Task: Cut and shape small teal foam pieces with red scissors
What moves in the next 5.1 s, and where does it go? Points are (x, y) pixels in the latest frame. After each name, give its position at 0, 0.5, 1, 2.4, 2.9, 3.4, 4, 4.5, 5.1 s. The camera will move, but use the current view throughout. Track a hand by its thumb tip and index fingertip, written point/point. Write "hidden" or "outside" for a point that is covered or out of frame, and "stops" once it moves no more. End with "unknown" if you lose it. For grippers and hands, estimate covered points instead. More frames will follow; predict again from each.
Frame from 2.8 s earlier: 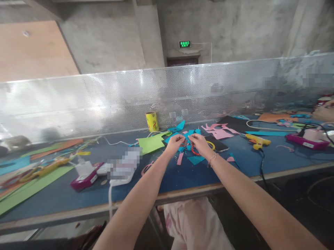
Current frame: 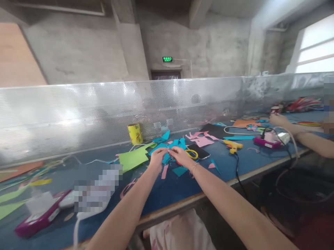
left hand: (169, 150)/(166, 151) (170, 153)/(169, 153) (158, 146)/(157, 148) (162, 149)/(163, 150) (167, 153)/(168, 155) (172, 154)/(170, 156) (169, 151)/(167, 154) (170, 154)/(167, 155) (168, 154)/(169, 157)
right hand: (167, 152)/(169, 156) (171, 154)/(173, 156) (169, 154)/(171, 155) (169, 155)/(171, 156) (170, 151)/(170, 153) (171, 151)/(171, 152) (171, 152)/(170, 151) (173, 147)/(171, 150) (171, 152)/(171, 153)

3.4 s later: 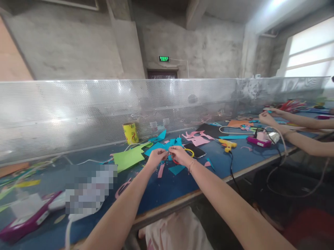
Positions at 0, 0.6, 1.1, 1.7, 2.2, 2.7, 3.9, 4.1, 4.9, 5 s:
left hand: (170, 152)/(168, 154) (167, 150)/(164, 153) (167, 152)/(165, 154) (165, 153)/(166, 155) (165, 151)/(167, 153) (167, 152)/(167, 150) (165, 149)/(165, 148) (164, 147)/(165, 148) (168, 149)/(166, 148) (168, 149)/(167, 148)

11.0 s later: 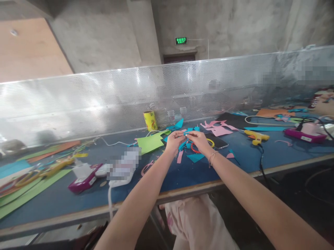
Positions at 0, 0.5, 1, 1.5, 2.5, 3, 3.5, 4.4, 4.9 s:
left hand: (187, 136)/(182, 133) (184, 134)/(182, 134) (184, 135)/(182, 135) (184, 136)/(182, 135) (191, 138)/(189, 144) (184, 137)/(184, 142) (186, 138)/(184, 141) (185, 137)/(183, 141) (189, 139)/(186, 143)

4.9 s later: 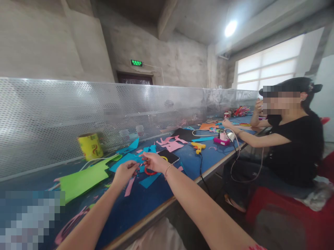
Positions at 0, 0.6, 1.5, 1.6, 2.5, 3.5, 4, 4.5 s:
right hand: (143, 154)/(141, 157) (139, 163)/(142, 162) (138, 168)/(140, 166) (138, 168)/(141, 165) (140, 169)/(141, 165) (136, 167)/(140, 167) (139, 168)/(141, 165) (140, 167)/(139, 163)

